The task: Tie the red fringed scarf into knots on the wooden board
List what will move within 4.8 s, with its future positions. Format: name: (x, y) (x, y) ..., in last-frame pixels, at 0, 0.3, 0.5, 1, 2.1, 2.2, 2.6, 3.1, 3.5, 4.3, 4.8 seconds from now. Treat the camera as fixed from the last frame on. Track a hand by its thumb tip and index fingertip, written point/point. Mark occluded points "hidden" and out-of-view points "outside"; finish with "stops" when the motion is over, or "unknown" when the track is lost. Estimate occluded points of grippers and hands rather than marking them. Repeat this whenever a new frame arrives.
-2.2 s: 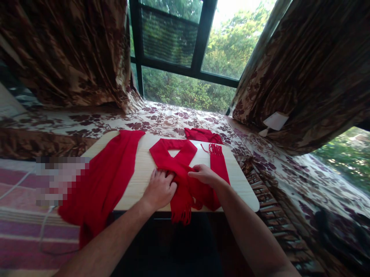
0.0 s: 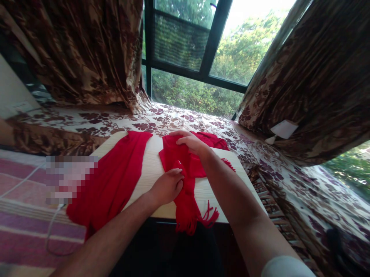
left hand: (182, 180)/(186, 179) (175, 159)/(176, 161) (175, 160)/(175, 161) (176, 162)/(176, 162) (176, 162)/(181, 157) (175, 161)/(179, 156) (171, 159)/(173, 155) (174, 160)/(176, 153) (177, 157)/(174, 146) (174, 154)/(175, 150) (173, 153)/(172, 146)
right hand: (178, 144)/(170, 135) (176, 142)/(169, 133) (174, 140)/(171, 133) (184, 145)/(177, 142) (186, 120)/(180, 104) (182, 123)/(175, 107) (179, 126)/(175, 121) stops

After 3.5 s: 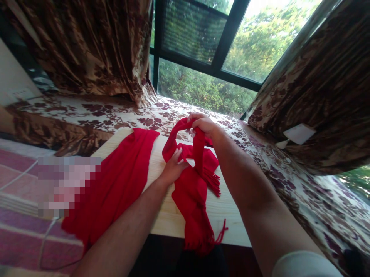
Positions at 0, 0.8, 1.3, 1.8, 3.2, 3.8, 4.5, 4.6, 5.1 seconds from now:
red fringed scarf: (192, 178) (190, 177) (191, 179) (193, 182) (194, 182) (197, 187) stops
left hand: (188, 163)/(184, 149) (184, 159)/(185, 154) (183, 158)/(182, 149) (183, 159)/(182, 150) (183, 158)/(182, 150) (189, 155)/(188, 155) (187, 159)/(192, 154) stops

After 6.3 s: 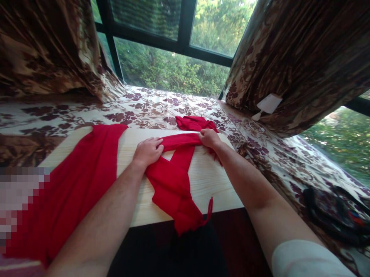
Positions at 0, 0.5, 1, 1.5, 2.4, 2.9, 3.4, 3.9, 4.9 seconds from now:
red fringed scarf: (175, 171) (175, 169) (175, 170) (175, 171) (178, 173) (175, 176) (173, 174) (170, 177) (165, 173)
left hand: (162, 145)/(163, 140) (162, 145)/(163, 140) (163, 145)/(164, 140) (162, 144)/(165, 138) (177, 156)/(182, 152) (174, 155)/(181, 155) (174, 157)/(181, 153) (175, 159)/(180, 153) (155, 173)/(161, 171)
right hand: (199, 134)/(201, 138) (207, 140)/(207, 139) (193, 141)/(190, 138) (181, 161)/(178, 153) (188, 159)/(190, 159) (190, 176)/(182, 169) (186, 165)/(188, 167) (184, 196)/(176, 187) unknown

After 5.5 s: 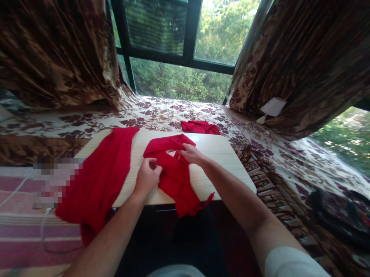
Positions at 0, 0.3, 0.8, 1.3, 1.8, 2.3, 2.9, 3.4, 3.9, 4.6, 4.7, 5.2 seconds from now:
left hand: (160, 167)/(158, 161) (156, 175)/(157, 169) (170, 165)/(168, 160) (174, 167)/(173, 157) (170, 172)/(167, 165) (173, 171)/(168, 167) (171, 169)/(175, 162) (170, 166)/(166, 168) (175, 177)/(173, 179) (175, 176)/(174, 165) (175, 175)/(176, 166) (170, 175)/(172, 176)

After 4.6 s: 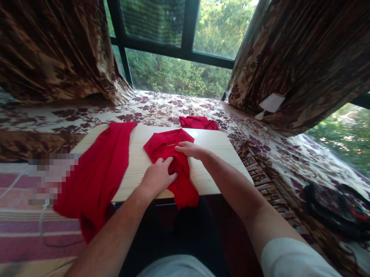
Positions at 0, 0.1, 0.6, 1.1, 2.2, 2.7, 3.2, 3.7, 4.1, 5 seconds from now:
left hand: (174, 171)/(173, 160) (175, 171)/(176, 162) (170, 171)/(171, 171) (177, 164)/(177, 165) (167, 156)/(165, 155) (157, 143)/(151, 147) (154, 137)/(151, 137) (156, 146)/(152, 139) (154, 147)/(149, 140) (168, 162)/(164, 168)
right hand: (173, 149)/(181, 151) (173, 149)/(181, 151) (173, 150)/(181, 152) (172, 148)/(180, 151) (175, 153)/(181, 153) (181, 134)/(184, 139) (185, 130)/(186, 133) (186, 132)/(188, 135) (186, 133)/(187, 136) (176, 171)/(176, 171)

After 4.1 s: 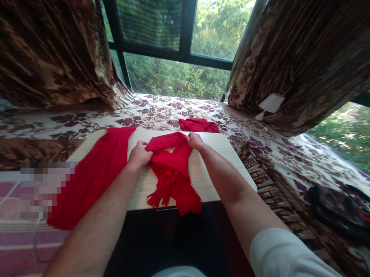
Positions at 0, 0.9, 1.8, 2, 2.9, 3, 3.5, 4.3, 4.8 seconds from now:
left hand: (153, 152)/(148, 145) (168, 168)/(164, 174) (169, 176)/(164, 180) (169, 176)/(164, 180) (168, 168)/(162, 177) (164, 159)/(162, 163) (171, 164)/(174, 156) (164, 151)/(160, 140) (162, 150)/(158, 144)
right hand: (186, 136)/(187, 139) (177, 177)/(176, 177) (177, 185)/(173, 184) (177, 186)/(174, 186) (177, 172)/(174, 175) (182, 161)/(179, 160) (170, 171)/(175, 157) (191, 143)/(192, 135) (191, 144)/(192, 141)

